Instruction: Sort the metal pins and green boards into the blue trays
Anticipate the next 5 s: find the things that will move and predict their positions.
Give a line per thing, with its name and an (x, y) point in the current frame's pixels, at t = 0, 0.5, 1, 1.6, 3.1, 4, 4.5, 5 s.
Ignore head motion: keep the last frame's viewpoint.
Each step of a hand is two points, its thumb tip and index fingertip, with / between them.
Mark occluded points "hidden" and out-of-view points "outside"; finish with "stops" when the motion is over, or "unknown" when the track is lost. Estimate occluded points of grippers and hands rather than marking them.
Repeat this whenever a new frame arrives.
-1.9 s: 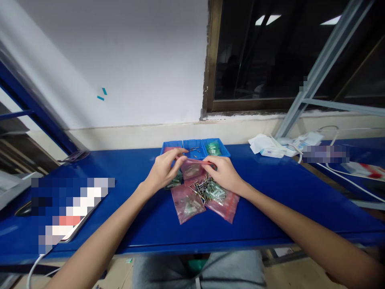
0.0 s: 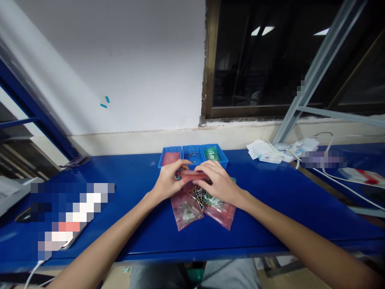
pink plastic bag of parts: (194, 175) (203, 162) (199, 162) (199, 164) (171, 157) stops
left hand: (190, 174)/(191, 164) (186, 171)/(198, 162) (189, 168)/(193, 168) (194, 171)/(192, 169) (170, 151)/(171, 147) (169, 155)/(172, 151) (172, 153)/(172, 144) (172, 152)/(178, 151)
right hand: (196, 180)/(194, 173) (204, 161)/(210, 149) (210, 158)/(204, 156) (201, 163)/(202, 163) (174, 159)/(173, 155) (172, 161)/(176, 149) (176, 149)/(176, 147) (188, 152)/(187, 152)

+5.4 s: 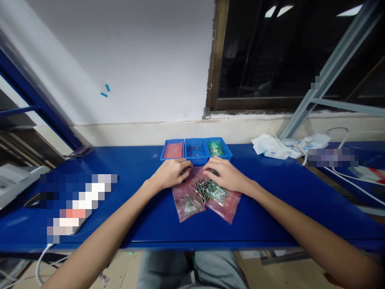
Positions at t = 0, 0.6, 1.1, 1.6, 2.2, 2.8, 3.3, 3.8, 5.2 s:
thin metal pin: hidden hidden hidden hidden (195, 169) (199, 166) (200, 167) (200, 166) (198, 161)
left hand: (189, 170)/(193, 169) (196, 180)/(197, 177) (195, 177)/(197, 179) (194, 165)/(201, 164) (195, 162)/(200, 161) (198, 167)/(199, 165) (196, 168)/(203, 166) (196, 168)/(202, 165) (197, 164)/(199, 158)
right hand: (207, 171)/(204, 175) (205, 173)/(204, 176) (205, 173)/(205, 177) (202, 173)/(199, 174) (198, 174)/(197, 176) (207, 166)/(204, 169) (202, 170)/(203, 176) (203, 168)/(200, 167) (204, 161)/(203, 164)

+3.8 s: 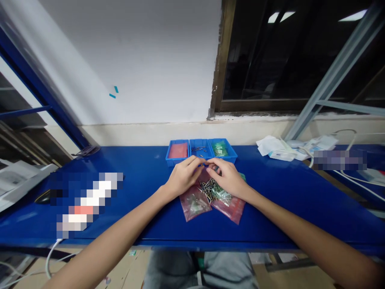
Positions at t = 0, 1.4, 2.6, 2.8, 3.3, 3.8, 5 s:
small bag of green boards: (223, 193) (223, 193) (223, 193) (223, 193) (223, 193) (218, 187) (205, 161)
left hand: (202, 168)/(208, 164) (202, 164)/(204, 158) (198, 172)/(200, 171) (198, 172)/(201, 171) (219, 199)/(225, 188) (216, 192)/(218, 186) (203, 169)/(205, 154)
right hand: (208, 168)/(205, 167) (209, 161)/(208, 164) (217, 161)/(214, 166) (217, 162)/(215, 166) (216, 161)/(218, 166) (215, 164)/(216, 168) (209, 162)/(210, 167)

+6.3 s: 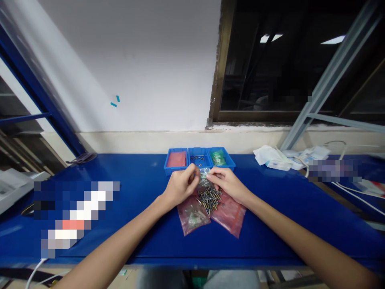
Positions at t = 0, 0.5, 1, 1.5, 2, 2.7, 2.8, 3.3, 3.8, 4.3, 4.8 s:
small bag of green boards: (205, 173) (207, 180) (221, 156) (220, 156) stops
left hand: (199, 175)/(198, 178) (209, 189)/(203, 185) (216, 157)/(219, 153) (215, 158)/(218, 158) (199, 181)/(204, 178) (202, 183)/(200, 184) (199, 180)/(198, 181) (198, 178)/(197, 180) (200, 181)/(201, 179) (199, 182)/(203, 179) (198, 183)/(200, 181)
right hand: (205, 175)/(210, 181) (209, 173)/(211, 183) (227, 156)/(224, 155) (225, 158)/(222, 162) (215, 175)/(215, 183) (210, 181)/(210, 185) (208, 181)/(207, 184) (207, 179)/(205, 179) (209, 179)/(208, 182) (208, 179)/(207, 184) (203, 185)/(203, 185)

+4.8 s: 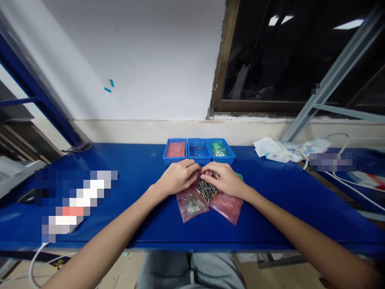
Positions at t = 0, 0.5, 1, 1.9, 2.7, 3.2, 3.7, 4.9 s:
thin metal pin: (201, 172) (200, 173) (203, 168) (204, 171) (199, 154) hidden hidden hidden
left hand: (198, 174)/(200, 172) (196, 172)/(199, 171) (198, 169)/(200, 169) (201, 174)/(205, 171) (193, 162)/(195, 155) (193, 173)/(196, 170) (191, 174)/(197, 176) (185, 175)/(184, 172)
right hand: (203, 177)/(202, 176) (203, 174)/(202, 176) (207, 170)/(202, 171) (208, 174)/(206, 175) (205, 156)/(203, 159) (211, 167)/(208, 170) (213, 168)/(208, 173) (200, 181)/(198, 187)

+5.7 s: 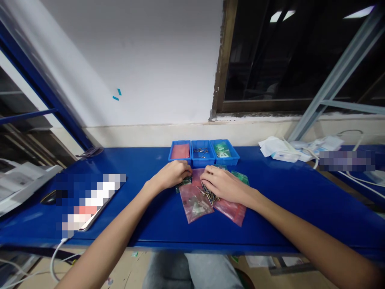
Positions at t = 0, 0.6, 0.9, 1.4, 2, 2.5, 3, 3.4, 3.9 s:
small bag of green boards: (185, 180) (192, 168) (191, 169) (195, 166) (204, 160) (207, 160) (203, 158) (211, 153) (208, 155)
left hand: (189, 172)/(191, 175) (189, 158)/(191, 159) (189, 157)/(190, 158) (191, 155)/(188, 146) (192, 159)/(192, 150) (203, 171)/(204, 158) (198, 165)/(202, 153) (203, 161)/(208, 150) (202, 160)/(207, 154)
right hand: (204, 181)/(204, 184) (204, 179)/(196, 177) (205, 175)/(193, 168) (207, 172)/(196, 159) (210, 162)/(206, 164) (208, 163)/(207, 167) (210, 162)/(207, 162) (217, 154)/(217, 149) (215, 157)/(211, 151)

